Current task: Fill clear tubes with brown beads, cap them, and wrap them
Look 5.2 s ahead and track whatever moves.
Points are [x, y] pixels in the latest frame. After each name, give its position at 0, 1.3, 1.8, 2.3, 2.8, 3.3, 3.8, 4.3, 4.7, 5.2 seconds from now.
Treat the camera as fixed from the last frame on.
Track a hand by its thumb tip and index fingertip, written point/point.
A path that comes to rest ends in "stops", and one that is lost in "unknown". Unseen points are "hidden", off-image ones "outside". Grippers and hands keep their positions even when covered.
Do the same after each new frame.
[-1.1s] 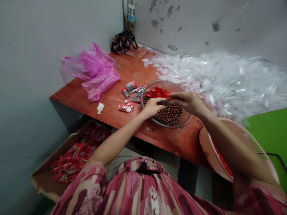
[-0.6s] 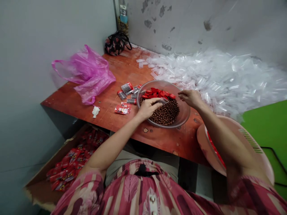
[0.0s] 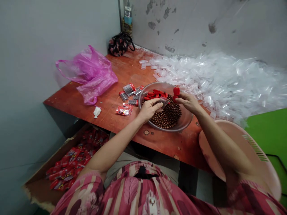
red tube cap: [176, 92] [168, 113] [179, 97] [170, 104] [169, 105] [173, 103] [174, 105] [174, 105] [172, 105] [169, 104]
left hand: [165, 104]/[165, 101] [166, 110]/[167, 106] [165, 106]/[167, 102] [164, 109]/[168, 106] stops
right hand: [175, 99]/[172, 97] [167, 107]/[168, 102] [179, 99]/[177, 97] [173, 107]/[168, 100] [171, 110]/[168, 104] [174, 108]/[173, 96] [176, 107]/[173, 102] [175, 107]/[167, 102] [178, 109]/[173, 108] [171, 107]/[169, 103]

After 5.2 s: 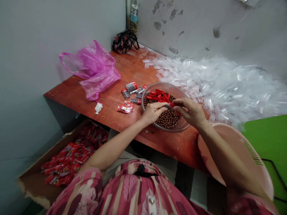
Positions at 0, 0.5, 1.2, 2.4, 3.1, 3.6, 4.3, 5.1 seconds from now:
clear plastic tube: [168, 106] [167, 107] [170, 107] [167, 108] [163, 103] [167, 107] [140, 81] [139, 91]
red tube cap: [172, 105] [171, 103] [176, 104] [172, 106] [177, 103] [172, 105] [143, 76] [140, 86]
left hand: [167, 108]/[171, 105] [167, 108]/[169, 105] [167, 108]/[171, 105] [166, 109]/[170, 106] [164, 100]/[165, 96] [165, 107]/[169, 103] [143, 80]/[141, 76] [154, 102]/[156, 99]
right hand: [174, 107]/[172, 103] [173, 104]/[170, 100] [176, 106]/[176, 103] [172, 110]/[172, 106] [179, 107]/[179, 99] [173, 103]/[166, 106] [192, 98]/[195, 101] [187, 104]/[191, 104]

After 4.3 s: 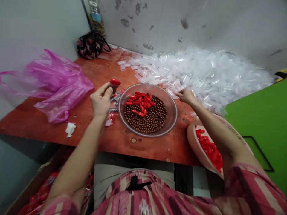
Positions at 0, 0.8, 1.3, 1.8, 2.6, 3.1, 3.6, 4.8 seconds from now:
clear plastic tube: [113, 88] [115, 99] stops
red tube cap: [115, 82] [115, 94] stops
clear plastic tube: [175, 95] [174, 95] [161, 107] [143, 119] [138, 106] [136, 106] [141, 107] [140, 110]
red tube cap: hidden hidden hidden hidden hidden [150, 98] [152, 95] [153, 109]
left hand: [113, 88]/[111, 83] [133, 108]/[135, 105] [133, 108]/[135, 104] [132, 108]/[134, 104] [142, 110]/[141, 102] [138, 106]/[137, 103] [142, 108]/[143, 103] [141, 108]/[142, 101]
right hand: [174, 94]/[177, 96] [172, 100]/[175, 99] [161, 109]/[158, 106] [144, 125]/[139, 118] [156, 102]/[156, 97] [150, 96]/[153, 98] [153, 96]/[149, 91] [161, 107]/[156, 99]

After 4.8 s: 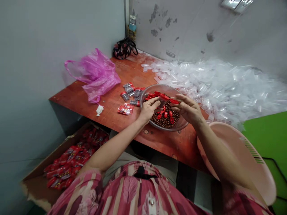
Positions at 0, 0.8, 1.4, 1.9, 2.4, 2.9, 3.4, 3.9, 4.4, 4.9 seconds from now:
clear plastic tube: [161, 102] [164, 106] [145, 84] [138, 90] hidden hidden hidden hidden hidden hidden
red tube cap: [174, 102] [169, 105] [147, 79] [141, 85] hidden hidden hidden hidden hidden hidden
clear plastic tube: hidden hidden hidden hidden [160, 100] [167, 100] [154, 113] [163, 107] [164, 108] [166, 109]
left hand: [162, 101]/[162, 97] [162, 108]/[166, 104] [145, 84]/[144, 77] [164, 100]/[165, 92] [159, 100]/[158, 99] [164, 102]/[164, 104] [153, 102]/[156, 101] [159, 109]/[162, 100] [163, 112]/[167, 105] [164, 109]/[167, 103]
right hand: [180, 102]/[176, 96] [168, 104]/[165, 106] [186, 97]/[186, 95] unknown

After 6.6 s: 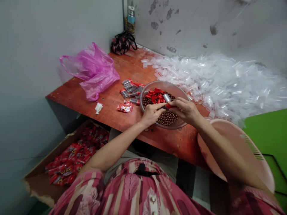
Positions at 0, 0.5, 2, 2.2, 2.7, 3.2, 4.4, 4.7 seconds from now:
clear plastic tube: [167, 98] [167, 98] [167, 98] [167, 96] [170, 102] [164, 105] [164, 104] [166, 106]
left hand: [165, 109]/[170, 104] [165, 105]/[168, 98] unknown
right hand: [170, 109]/[167, 106] [175, 106]/[173, 96] [170, 102]/[170, 101] [168, 97]/[170, 94] [172, 103]/[172, 101] [169, 105]/[169, 102] [165, 110]/[165, 107] [167, 109]/[166, 100]

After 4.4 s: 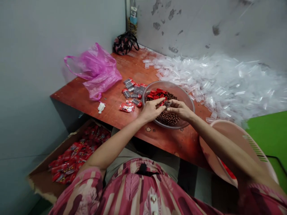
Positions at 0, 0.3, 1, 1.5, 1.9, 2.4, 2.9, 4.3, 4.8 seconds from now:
clear plastic tube: [167, 104] [169, 105] [167, 103] [163, 98] [163, 98] [160, 97] [164, 103] [161, 100] [155, 87]
red tube cap: hidden hidden hidden hidden [168, 93] [167, 86] [167, 99] [164, 95] [154, 82]
left hand: [163, 105]/[166, 99] [166, 108]/[171, 104] [164, 107]/[169, 102] [164, 103]/[167, 97] [164, 99]/[163, 95] [157, 92]/[163, 95] [166, 106]/[167, 102] [162, 101]/[164, 98] [154, 87]/[152, 85]
right hand: [167, 110]/[167, 107] [170, 109]/[168, 100] [173, 108]/[171, 99] [174, 103]/[171, 102] [170, 94]/[168, 95] [168, 91]/[167, 90] [170, 103]/[167, 99] [161, 106]/[165, 89] [177, 95]/[183, 81]

